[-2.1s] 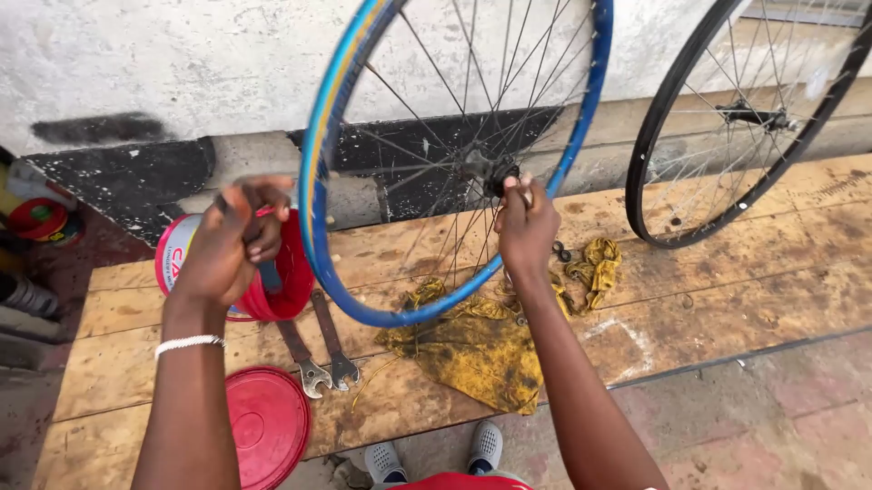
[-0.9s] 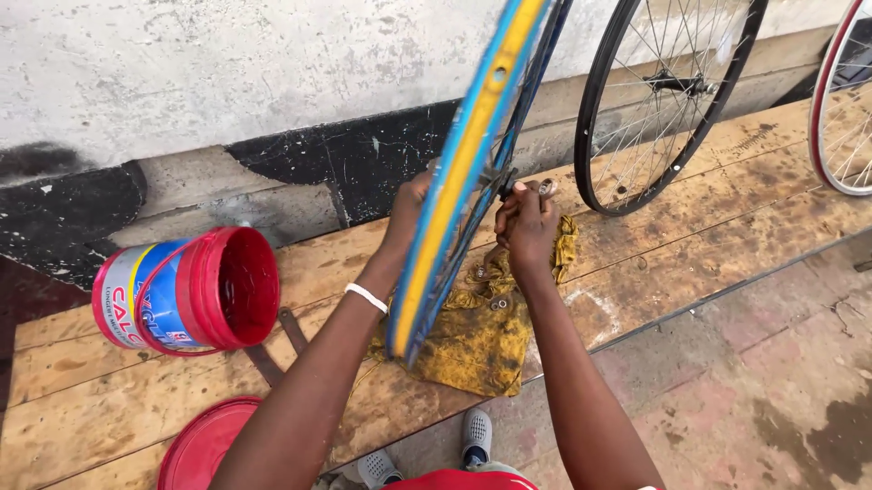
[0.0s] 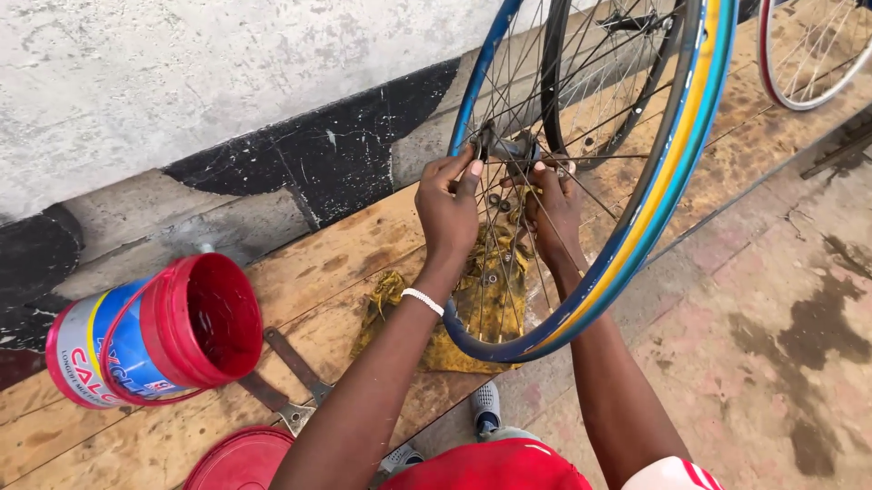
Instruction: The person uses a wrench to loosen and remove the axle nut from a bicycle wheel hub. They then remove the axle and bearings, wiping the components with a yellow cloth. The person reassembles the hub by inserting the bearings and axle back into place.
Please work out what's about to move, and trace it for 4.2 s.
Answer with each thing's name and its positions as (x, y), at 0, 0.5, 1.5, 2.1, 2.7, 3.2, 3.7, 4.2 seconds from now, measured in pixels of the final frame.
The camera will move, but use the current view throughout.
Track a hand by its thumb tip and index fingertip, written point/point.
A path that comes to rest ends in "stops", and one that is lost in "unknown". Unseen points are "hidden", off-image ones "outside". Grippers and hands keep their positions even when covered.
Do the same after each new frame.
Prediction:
blue bicycle wheel: (515, 151) (501, 131) (486, 120) (475, 133) (471, 125) stops
silver double-ended ring wrench: (559, 174) (551, 170) (536, 161) (498, 207) (514, 161) (525, 175) (545, 165) (537, 197)
flat cone wrench with blue handle: (481, 147) hidden hidden (436, 189) (433, 164) hidden hidden hidden
left hand: (472, 164)/(464, 148) (458, 141)/(456, 119) (474, 124)/(451, 104) (460, 141)/(449, 119) (446, 144)/(436, 125) (455, 137)/(440, 121) stops
right hand: (535, 167)/(526, 178) (533, 143)/(527, 123) (524, 141)/(517, 124) (522, 139)/(497, 156) (516, 139)/(498, 150) (516, 123)/(509, 138) (518, 125)/(513, 128) (502, 190)/(517, 188)

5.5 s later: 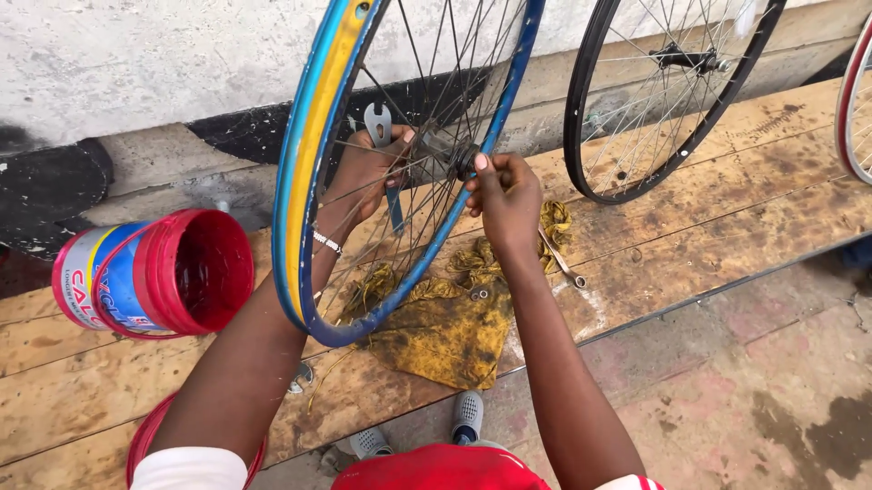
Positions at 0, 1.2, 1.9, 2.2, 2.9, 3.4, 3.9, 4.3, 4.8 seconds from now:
blue bicycle wheel: (441, 151) (436, 144) (433, 143) (432, 143) (418, 140) stops
left hand: (417, 131)/(419, 137) (407, 121)/(411, 129) (406, 123)/(411, 128) (404, 124)/(411, 128) (392, 123)/(400, 123) (389, 123)/(400, 124) (390, 123)/(400, 124) (389, 129)/(397, 125) (393, 119)/(400, 130)
right hand: (486, 161)/(482, 167) (475, 152)/(487, 150) (463, 161)/(463, 149) (470, 151)/(460, 171) (452, 160)/(456, 142) (453, 144)/(458, 155) (454, 141)/(446, 167) (445, 154)/(453, 154) (454, 154)/(448, 175)

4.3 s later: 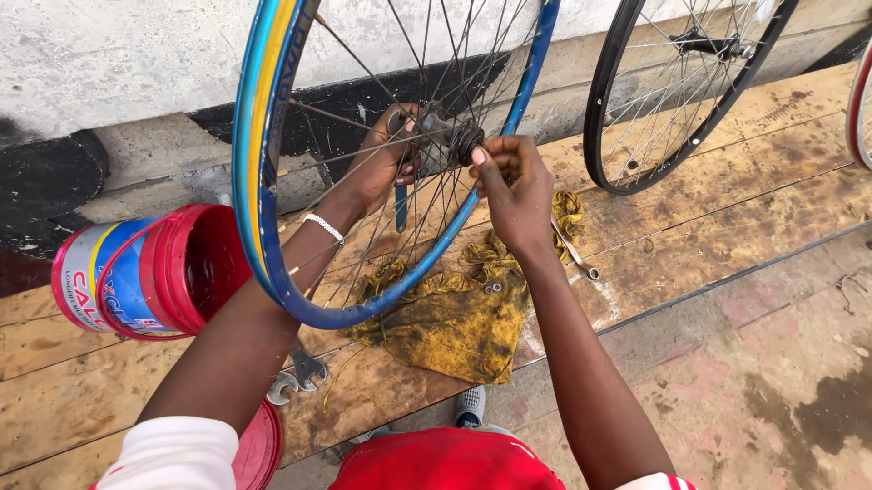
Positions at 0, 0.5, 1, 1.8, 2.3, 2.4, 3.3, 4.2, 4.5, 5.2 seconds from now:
flat cone wrench with blue handle: (401, 169) (404, 165) (403, 163) (399, 163) (399, 165) (399, 163) (379, 151) (409, 150) stops
left hand: (416, 123)/(425, 119) (420, 112)/(427, 123) (420, 108)/(427, 125) (414, 112)/(420, 125) (413, 112)/(421, 129) (411, 111)/(419, 128) (410, 108)/(415, 106) (425, 96)/(433, 104) stops
right hand: (480, 151)/(487, 150) (486, 150)/(477, 172) (481, 141)/(470, 175) (468, 157)/(487, 146) (484, 146)/(475, 171) (477, 147)/(473, 169) (476, 139)/(478, 154) (488, 129)/(479, 152) (485, 141)/(491, 120) (493, 133)/(485, 154)

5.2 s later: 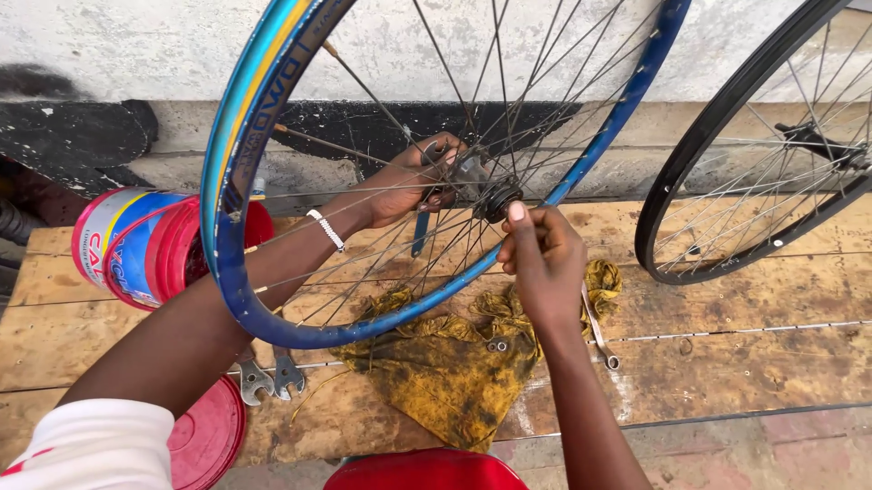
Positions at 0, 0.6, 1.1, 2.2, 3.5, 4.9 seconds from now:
blue bicycle wheel: (477, 181) (465, 184) (465, 185) (463, 190) (456, 202) (452, 199)
flat cone wrench with blue handle: (426, 201) (412, 204) (412, 208) (409, 213) (400, 223) (397, 222)
dark steel axle rod: (505, 211) (494, 218) (497, 220) (492, 232) (482, 247) (479, 246)
left hand: (462, 153)/(469, 159) (448, 158)/(454, 165) (444, 159)/(451, 167) (442, 164)/(446, 174) (437, 172)/(441, 184) (433, 173)/(439, 185)
right hand: (522, 212)/(509, 231) (500, 227)/(509, 207) (491, 229)/(514, 211) (489, 231)/(506, 219) (493, 238)/(496, 252) (491, 235)/(497, 249)

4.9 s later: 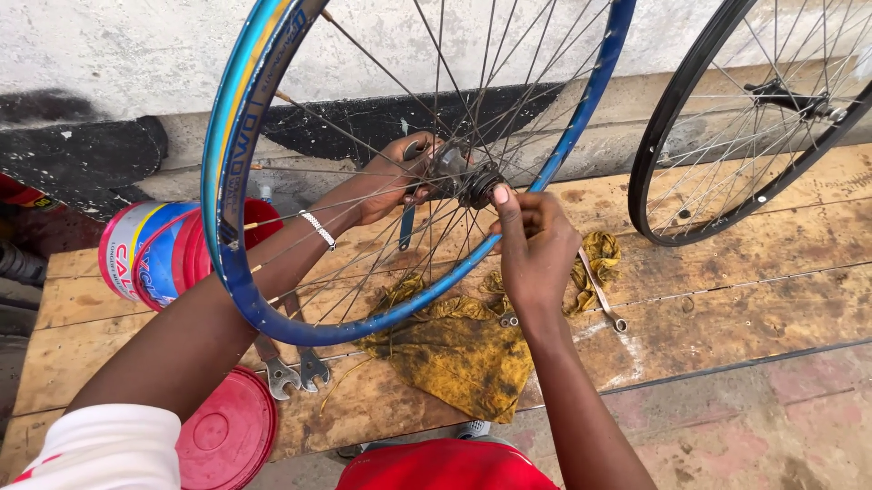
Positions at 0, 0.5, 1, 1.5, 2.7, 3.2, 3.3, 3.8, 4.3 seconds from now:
blue bicycle wheel: (459, 170) (461, 170) (459, 165) (463, 162) (487, 167) (476, 146) (474, 144) (474, 141) (478, 134)
flat cone wrench with blue handle: (410, 197) (411, 197) (410, 197) (415, 192) (260, 178) (335, 371) (371, 381) (405, 317) (399, 300)
dark steel axle rod: (493, 195) (495, 197) (524, 256) (478, 328) (472, 346) stops
left hand: (440, 148)/(445, 159) (438, 149)/(444, 159) (436, 147)/(440, 160) (446, 141)/(450, 146) (268, 109)/(267, 129) (375, 305)/(375, 298) (427, 334)/(422, 343) (423, 315)/(427, 318) (400, 303)/(409, 296)
right hand: (501, 191)/(506, 207) (502, 211)/(505, 197) (552, 272)/(554, 261) (489, 322)/(496, 315) (475, 200)/(493, 202) (460, 173)/(479, 184) (457, 171)/(474, 183) (460, 182)/(487, 170) (487, 202)/(493, 175)

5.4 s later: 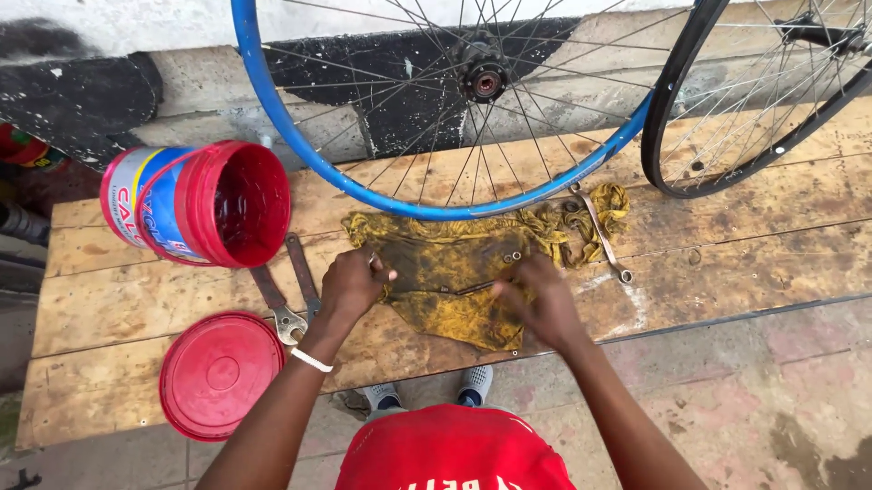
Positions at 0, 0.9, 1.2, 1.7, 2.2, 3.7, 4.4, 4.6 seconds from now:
flat cone wrench with blue handle: (369, 265) (458, 215) (524, 145) (508, 136) (505, 145) (528, 202) (529, 266) (529, 265)
left hand: (387, 274)/(378, 274) (461, 168)/(489, 176) (498, 92)/(476, 63) (460, 80)/(477, 50) (489, 95)/(478, 50) (488, 174)/(487, 166) (463, 220)/(470, 208) (463, 217)/(463, 215)
right hand: (494, 288)/(501, 277) (475, 244)/(466, 237) (535, 157)/(505, 173) (518, 136)/(499, 170) (503, 126)/(488, 152) (529, 198)/(533, 238) (527, 273)/(530, 290) (528, 274)/(530, 289)

